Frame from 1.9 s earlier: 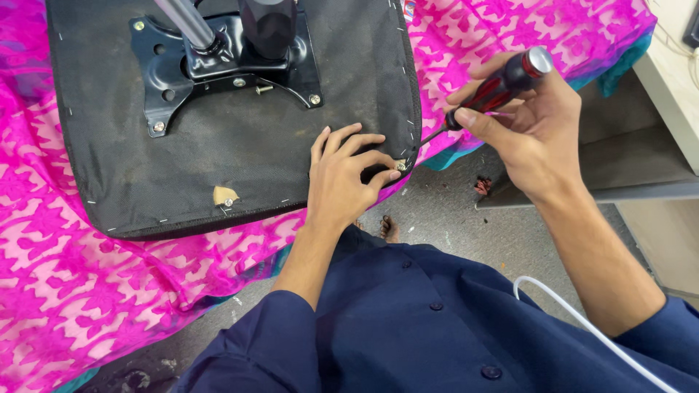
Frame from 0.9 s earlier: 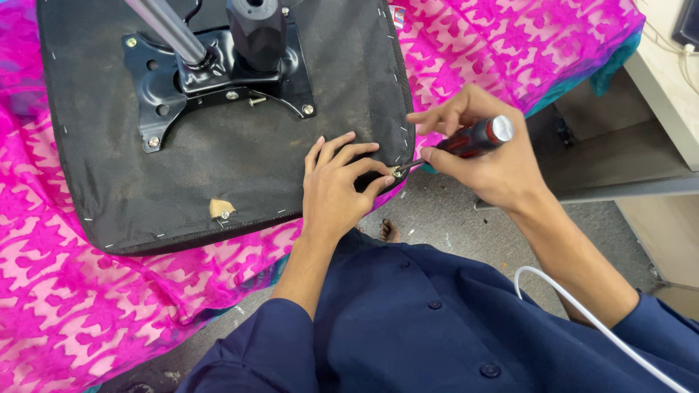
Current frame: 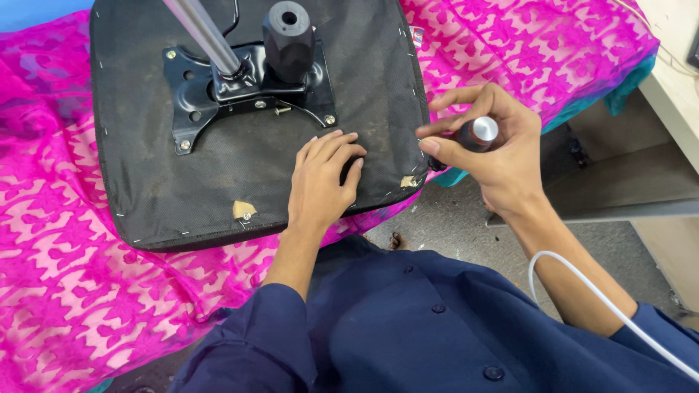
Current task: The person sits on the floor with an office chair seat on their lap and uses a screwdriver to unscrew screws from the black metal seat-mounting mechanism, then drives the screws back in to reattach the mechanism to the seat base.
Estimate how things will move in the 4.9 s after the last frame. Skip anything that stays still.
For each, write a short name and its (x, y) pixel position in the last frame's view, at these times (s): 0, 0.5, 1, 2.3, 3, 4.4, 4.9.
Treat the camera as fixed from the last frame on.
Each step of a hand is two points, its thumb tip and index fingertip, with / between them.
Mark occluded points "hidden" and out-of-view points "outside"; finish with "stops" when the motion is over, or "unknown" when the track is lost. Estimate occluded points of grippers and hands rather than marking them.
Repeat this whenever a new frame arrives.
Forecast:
red and black screwdriver: (459, 145) (450, 132) (473, 139) (459, 133) (457, 133) (449, 145) (458, 151)
left hand: (359, 163)/(360, 154) (359, 161)/(360, 152) (357, 159)/(358, 154) (355, 158)/(357, 152) (356, 159)/(358, 153) (353, 159)/(353, 134) (354, 158)/(354, 137)
right hand: (433, 144)/(467, 131) (487, 105)/(452, 106) (463, 102)/(482, 105) (504, 107)/(466, 107) (429, 99)/(445, 107) (420, 116)/(436, 132) (433, 114)/(452, 137)

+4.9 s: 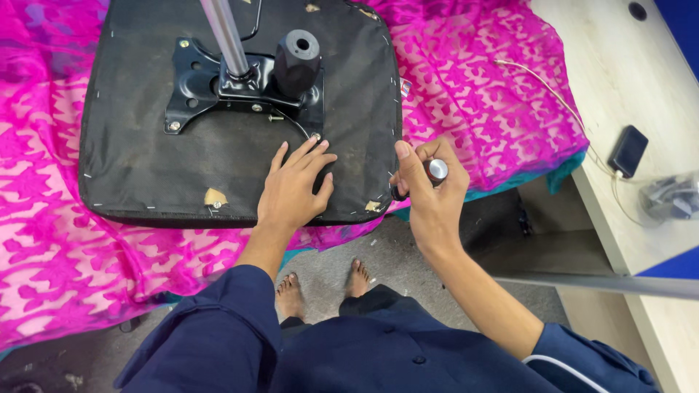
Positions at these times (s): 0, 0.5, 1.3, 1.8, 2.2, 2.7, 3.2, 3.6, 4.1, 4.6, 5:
red and black screwdriver: (417, 181) (430, 179) (412, 184) (428, 193) (429, 179) (419, 182) (434, 191) (431, 189) (427, 189) (433, 188) (432, 179)
small silver screw: (378, 207) (391, 213) (384, 225) (391, 218) stops
left hand: (329, 175)/(333, 157) (325, 179)/(317, 146) (327, 176)/(322, 148) (327, 171)/(323, 144) stops
right hand: (404, 147)/(415, 169) (419, 142)/(422, 180) (435, 143)/(411, 162) (415, 175)/(432, 179) (434, 128)/(428, 170) (428, 144)/(410, 171) (406, 169)/(438, 204) (427, 138)/(447, 188) (453, 133)/(434, 183) (416, 169)/(391, 171) (444, 117)/(436, 161)

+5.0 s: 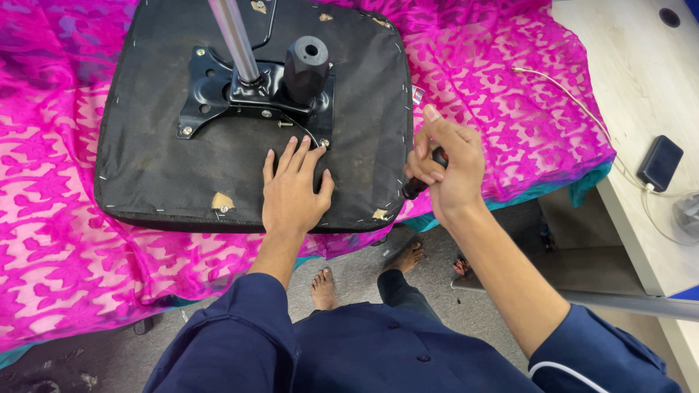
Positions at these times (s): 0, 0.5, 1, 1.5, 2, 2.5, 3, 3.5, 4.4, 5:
red and black screwdriver: (425, 176) (409, 177) (413, 179) (429, 172) (415, 185) (413, 187) (410, 174) (414, 178) (416, 166) (431, 182)
right hand: (433, 112)/(428, 157) (427, 117)/(394, 164) (401, 152)/(385, 155) (443, 124)/(425, 143) (425, 138)/(404, 163) (411, 178)/(427, 193) (384, 149)/(419, 184) (395, 140)/(414, 184) (450, 109)/(418, 160) (447, 166)/(391, 129)

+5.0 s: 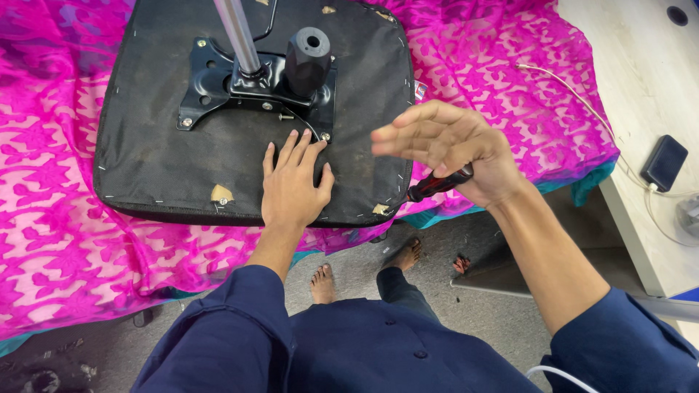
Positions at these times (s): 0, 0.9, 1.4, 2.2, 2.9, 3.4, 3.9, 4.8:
red and black screwdriver: (437, 182) (422, 186) (424, 180) (425, 176) (426, 173) (422, 188) (414, 173) (423, 164)
left hand: (326, 167)/(321, 142) (326, 167)/(320, 142) (326, 168)/(321, 142) (326, 167)/(321, 141) (326, 167)/(321, 144) (328, 168)/(324, 143) (326, 168)/(322, 143) (374, 136)/(371, 130)
right hand: (453, 167)/(397, 126) (436, 121)/(426, 166) (402, 132)/(406, 153) (435, 116)/(430, 151) (433, 114)/(428, 162) (412, 186)/(393, 200) (436, 113)/(405, 152) (395, 146)/(425, 148)

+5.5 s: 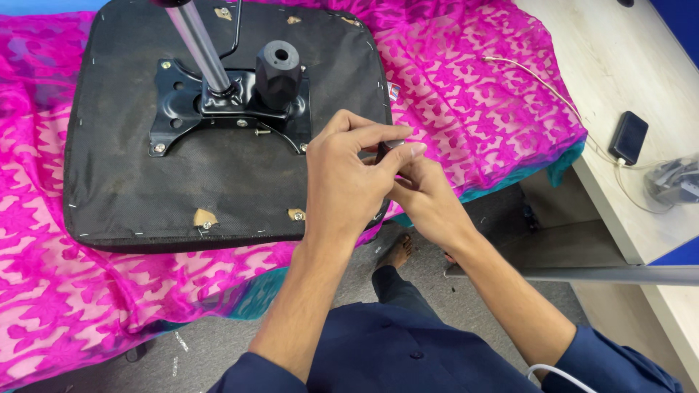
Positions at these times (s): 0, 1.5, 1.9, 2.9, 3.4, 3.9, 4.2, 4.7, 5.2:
red and black screwdriver: (384, 158) (372, 155) (386, 162) (398, 166) (399, 170) (421, 167) (434, 154) (425, 130) (430, 127)
small silver screw: (262, 132) (262, 132) (262, 132) (262, 132) (262, 132) (262, 132) (262, 132) (262, 132) (264, 116)
left hand: (416, 148)/(409, 123) (398, 143)/(394, 116) (415, 158)/(412, 131) (414, 153)/(425, 128) (442, 173)/(421, 140) (333, 131)/(348, 122) (206, 158)/(251, 157) (266, 122)/(264, 116) (277, 102)/(252, 93)
right hand: (376, 181)/(366, 169) (373, 185)/(367, 157) (376, 187)/(368, 161) (379, 174)/(383, 165) (379, 178)/(381, 171) (382, 177)/(387, 168) (391, 162)/(400, 155) (384, 138)/(390, 137) (392, 134)/(398, 130)

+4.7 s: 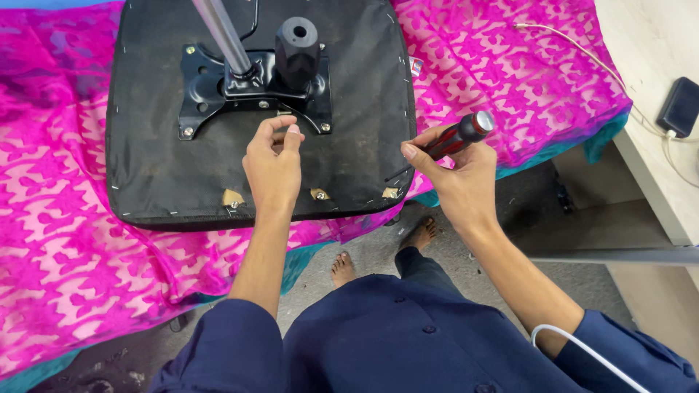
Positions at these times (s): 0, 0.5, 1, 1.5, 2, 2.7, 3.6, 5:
red and black screwdriver: (448, 143) (454, 139) (458, 126) (464, 100) (463, 84) (481, 50) (484, 38) (442, 5)
small silver screw: (284, 112) (289, 109) (293, 105) (257, 111) (277, 102) (382, 81) (414, 44) hidden
black office chair seat with metal mechanism: (258, 94) (258, 94) (258, 94) (258, 94) (258, 94) (258, 94) (258, 94) (271, 124)
left hand: (295, 127)/(294, 120) (305, 104)/(282, 96) (306, 101)/(299, 106) (267, 105)/(253, 108) (284, 99)/(281, 102) (393, 79)/(382, 74) (421, 42)/(414, 38) (407, 43)/(397, 44)
right hand: (407, 150)/(413, 148) (415, 146)/(422, 141) (419, 138)/(424, 130) (428, 116)/(432, 111) (432, 104)/(434, 99) (470, 47)/(454, 53) (476, 34)/(464, 36) outside/(425, 7)

